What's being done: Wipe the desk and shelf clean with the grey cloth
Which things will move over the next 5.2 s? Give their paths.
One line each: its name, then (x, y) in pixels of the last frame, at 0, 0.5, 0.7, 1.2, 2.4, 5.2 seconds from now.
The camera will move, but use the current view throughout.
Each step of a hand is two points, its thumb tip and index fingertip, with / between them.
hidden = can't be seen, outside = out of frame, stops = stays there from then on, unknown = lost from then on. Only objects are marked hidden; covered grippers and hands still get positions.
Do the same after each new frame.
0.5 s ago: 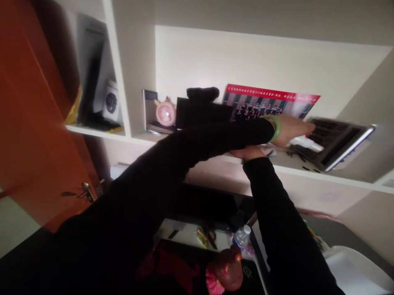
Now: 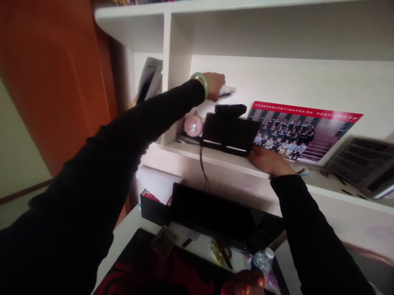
white spray bottle and green-capped tube bunch: (225, 90) (228, 89) (228, 89) (241, 97) hidden (234, 98)
grey cloth: (298, 169) (298, 169) (298, 169) (299, 169) (297, 167) (305, 163)

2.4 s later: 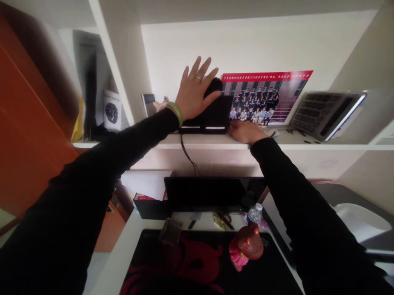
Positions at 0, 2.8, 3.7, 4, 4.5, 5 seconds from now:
grey cloth: (268, 133) (274, 127) (232, 145) (229, 147) stops
left hand: (221, 95)/(221, 72) (215, 150)/(225, 133) (209, 154)/(222, 143) (207, 156)/(221, 144) (207, 157)/(220, 147) (201, 158)/(219, 144)
right hand: (228, 128)/(227, 129) (232, 124)/(229, 126) (235, 154)/(228, 138) (235, 154)/(227, 138) (233, 155)/(226, 139) (230, 146)/(227, 137)

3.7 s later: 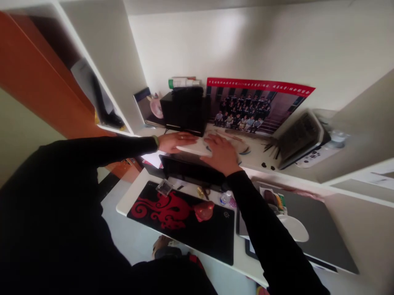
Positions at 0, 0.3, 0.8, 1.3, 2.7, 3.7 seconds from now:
grey cloth: (204, 147) (202, 148) (201, 148) (201, 146) (204, 148) (233, 149)
left hand: (183, 151)/(198, 143) (182, 152)/(198, 144) (182, 153)/(197, 145) (180, 151)/(198, 143) (180, 150)/(197, 142) (221, 136)/(228, 137)

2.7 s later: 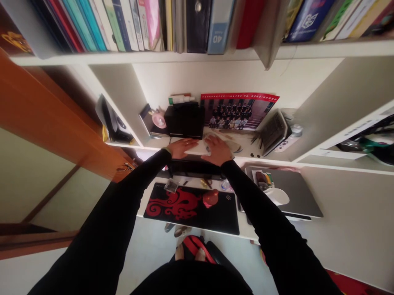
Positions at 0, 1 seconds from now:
grey cloth: (204, 148) (228, 146)
left hand: (185, 153)/(198, 144) (217, 137)/(222, 137)

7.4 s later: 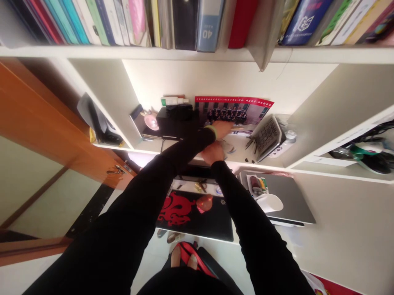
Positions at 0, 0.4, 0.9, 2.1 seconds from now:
grey cloth: (226, 147) (236, 144) stops
flat beige packet: (239, 129) (234, 128) (214, 137) (161, 86)
left hand: (229, 131)/(229, 128) (222, 134)/(223, 129) (205, 146)/(203, 143) (155, 104)/(156, 106)
right hand: (199, 147)/(201, 146) (214, 141)/(215, 135) (213, 141)/(215, 141) (212, 141)/(211, 135)

